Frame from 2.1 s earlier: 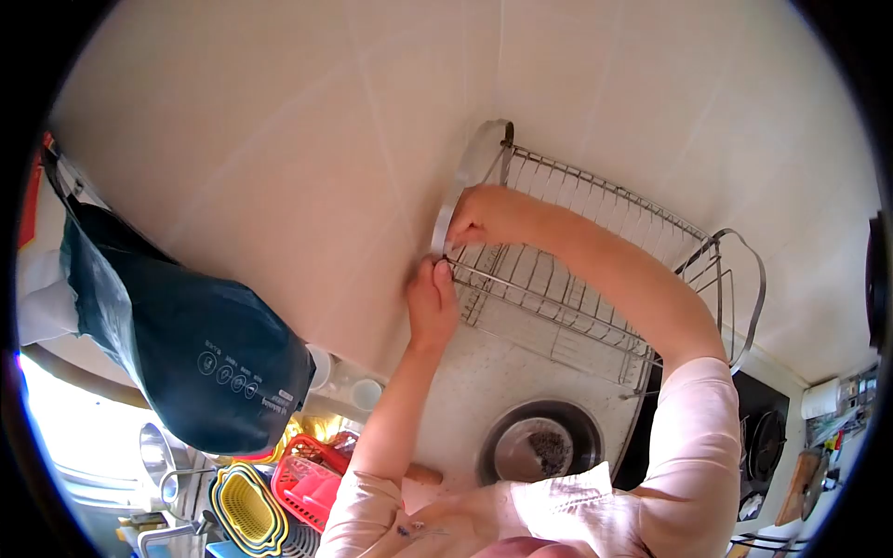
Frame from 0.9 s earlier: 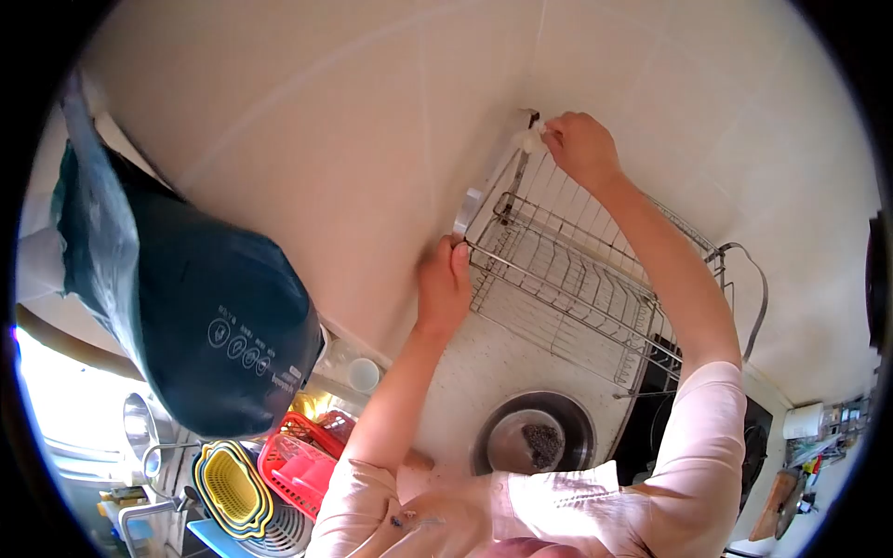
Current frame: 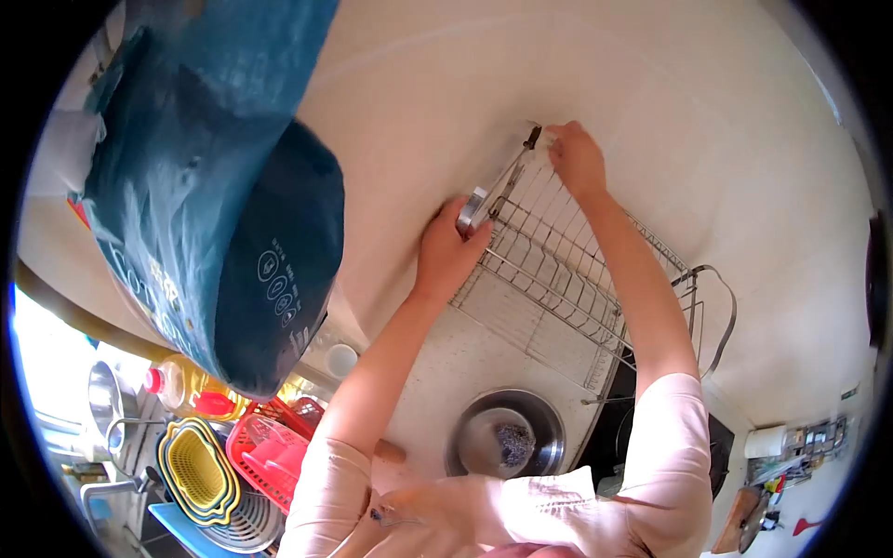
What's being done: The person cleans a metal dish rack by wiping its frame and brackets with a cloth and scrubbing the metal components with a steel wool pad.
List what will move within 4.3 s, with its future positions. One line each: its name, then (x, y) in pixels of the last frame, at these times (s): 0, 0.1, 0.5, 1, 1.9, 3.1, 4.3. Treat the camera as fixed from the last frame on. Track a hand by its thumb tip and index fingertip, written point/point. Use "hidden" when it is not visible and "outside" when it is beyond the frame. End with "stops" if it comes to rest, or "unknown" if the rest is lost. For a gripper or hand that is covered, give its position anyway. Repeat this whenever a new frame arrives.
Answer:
small white cloth: (548, 139) (526, 160) (527, 160) (600, 329) (511, 468) stops
steel wool pad: (513, 444) (513, 444) (513, 444) (513, 444) (520, 431) (558, 416) (532, 162)
left hand: (483, 218)/(475, 230) (482, 219)/(477, 223) (475, 217)/(473, 222) (483, 215)/(479, 212) (480, 212)/(476, 210) (477, 215)/(472, 226) (477, 218)/(476, 224)
right hand: (558, 146)/(553, 140) (537, 166)/(529, 157) (521, 184)/(510, 177) (620, 353)/(615, 339) (517, 442)/(520, 418) (570, 419)/(562, 396) (542, 172)/(530, 154)

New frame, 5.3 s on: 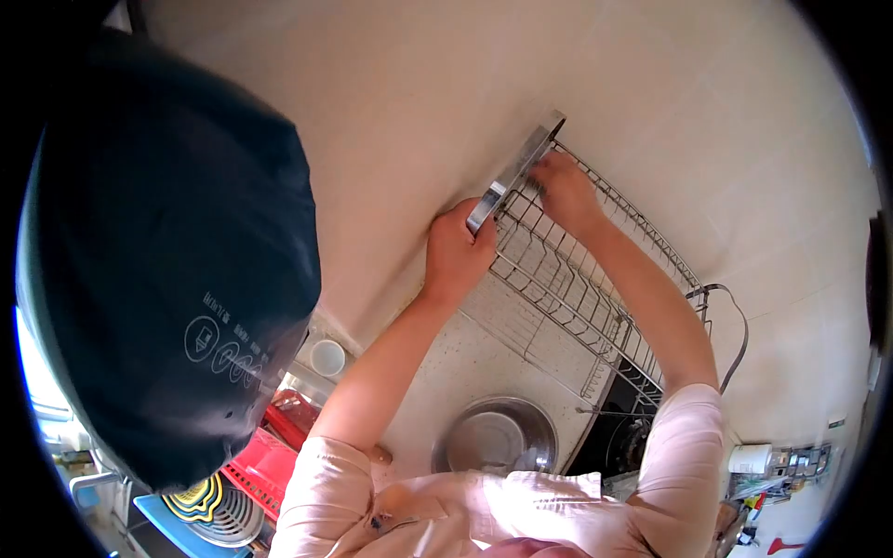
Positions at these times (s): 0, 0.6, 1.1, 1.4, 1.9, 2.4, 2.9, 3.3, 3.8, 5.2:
steel wool pad: (534, 181) (540, 165) (527, 194) (542, 191) (562, 164) (556, 166) (586, 147) (564, 175) (547, 178) (521, 198)
right hand: (554, 176)/(541, 160) (556, 166)/(544, 153) (548, 196)/(528, 182) (555, 190)/(536, 172) (558, 171)/(558, 151) (554, 169)/(555, 161) (584, 154)/(584, 147) (569, 183)/(569, 178) (546, 178)/(544, 168) (525, 204)/(516, 194)

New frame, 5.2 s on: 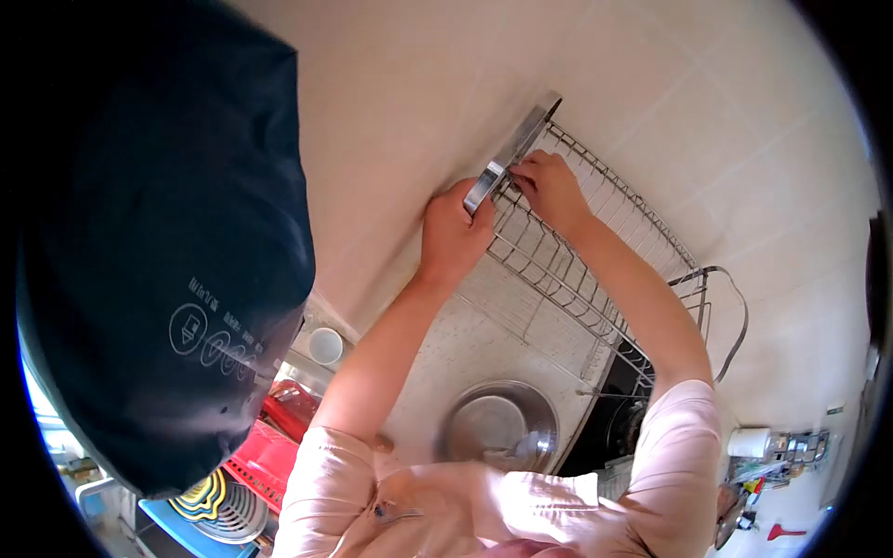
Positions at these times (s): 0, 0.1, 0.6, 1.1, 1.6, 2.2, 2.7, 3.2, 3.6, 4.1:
steel wool pad: (519, 179) (543, 196) (513, 175) (510, 178) (512, 179) (519, 168) (512, 178) (539, 140) (575, 134) (513, 181)
right hand: (523, 185)/(514, 175) (544, 199)/(537, 191) (512, 179)/(505, 171) (502, 183)/(501, 171) (511, 183)/(508, 171) (514, 171)/(512, 162) (508, 185)/(507, 173) (531, 135)/(533, 130) (572, 131)/(574, 123) (514, 181)/(507, 180)

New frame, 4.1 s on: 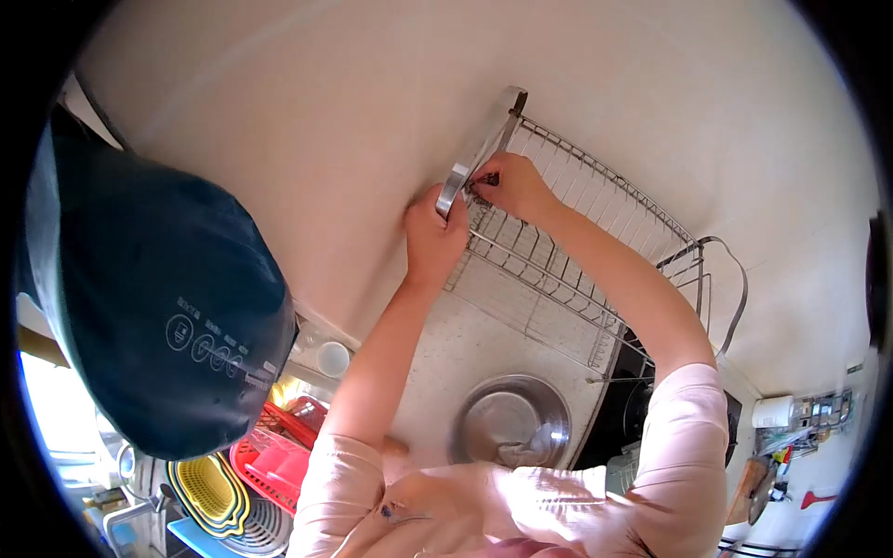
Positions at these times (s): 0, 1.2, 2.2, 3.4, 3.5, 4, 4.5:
steel wool pad: (486, 180) (534, 146) (516, 159) (485, 193) (501, 193) (490, 193) (517, 179)
left hand: (459, 195)/(460, 189) (457, 195)/(455, 208) (457, 194)/(458, 206) (456, 195)/(461, 189) stops
right hand: (487, 180)/(480, 180) (531, 146)/(526, 137) (519, 154)/(514, 148) (485, 193)/(477, 188) (505, 202)/(497, 199) (499, 184)/(487, 183) (527, 180)/(516, 175)

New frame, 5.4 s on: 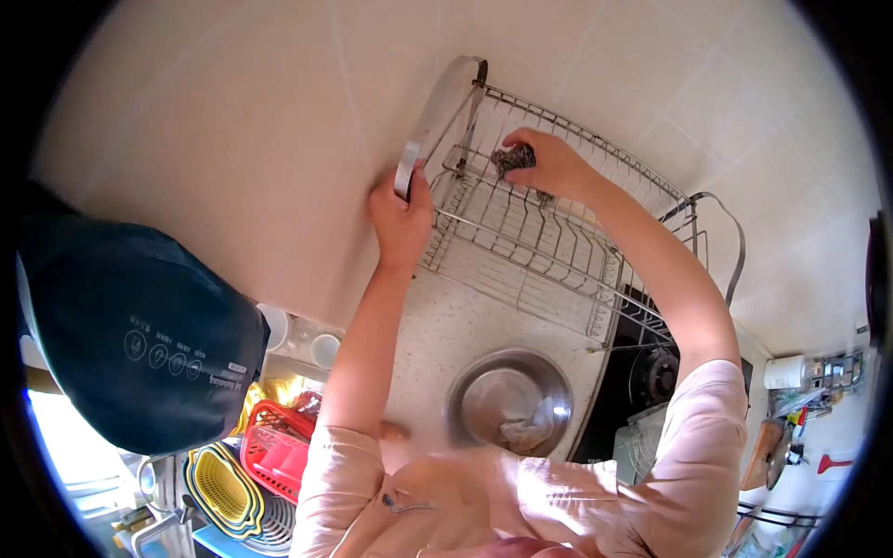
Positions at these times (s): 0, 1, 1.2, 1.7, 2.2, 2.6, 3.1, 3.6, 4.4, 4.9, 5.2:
small white cloth: (523, 431) (523, 431) (523, 431) (523, 431) (523, 431) (523, 431) (524, 440) (523, 399) (543, 404) (534, 402) (528, 401)
steel wool pad: (513, 159) (493, 160) (491, 171) (515, 165) (515, 163) (581, 323) (493, 408) stops
left hand: (420, 172)/(423, 168) (419, 175)/(423, 168) (418, 171)/(422, 171) (421, 173)/(424, 170) (420, 173)/(421, 170) (419, 175)/(420, 169) (421, 175)/(421, 168) (420, 174)/(420, 167) (419, 177)/(418, 168) (454, 271)/(398, 238) (534, 407)/(520, 373)
right hand: (509, 168)/(508, 150) (501, 166)/(495, 155) (500, 177)/(491, 168) (521, 179)/(512, 168) (521, 178)/(516, 164) (570, 328)/(577, 303) (522, 419)/(524, 396) (527, 409)/(531, 389) (555, 391)/(542, 389) (543, 395)/(532, 388) (532, 394)/(520, 393)

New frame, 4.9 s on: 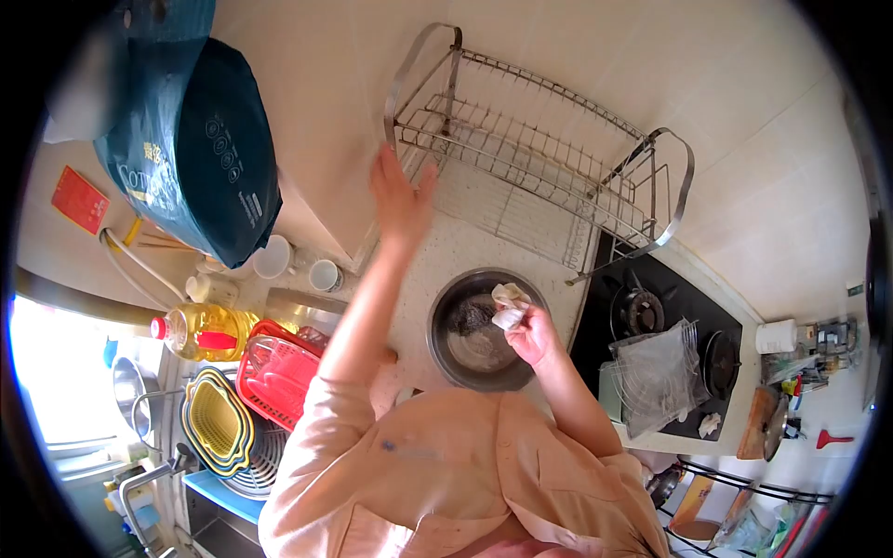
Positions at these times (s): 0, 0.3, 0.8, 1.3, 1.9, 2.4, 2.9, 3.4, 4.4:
small white cloth: (509, 306) (502, 300) hidden hidden hidden (486, 117) stops
left hand: (431, 170)/(387, 147) (507, 301)/(495, 275) (514, 296)/(499, 271) (494, 165)/(487, 166) (486, 119)/(476, 106) (482, 116)/(475, 117) (484, 115)/(482, 108) (483, 114)/(475, 116) (482, 117)/(474, 112)
right hand: (518, 300)/(508, 293) (508, 298)/(496, 296) (509, 302)/(499, 287) (518, 299)/(509, 315) (520, 306)/(516, 325) (508, 310)/(500, 325) (511, 311)/(503, 324) stops

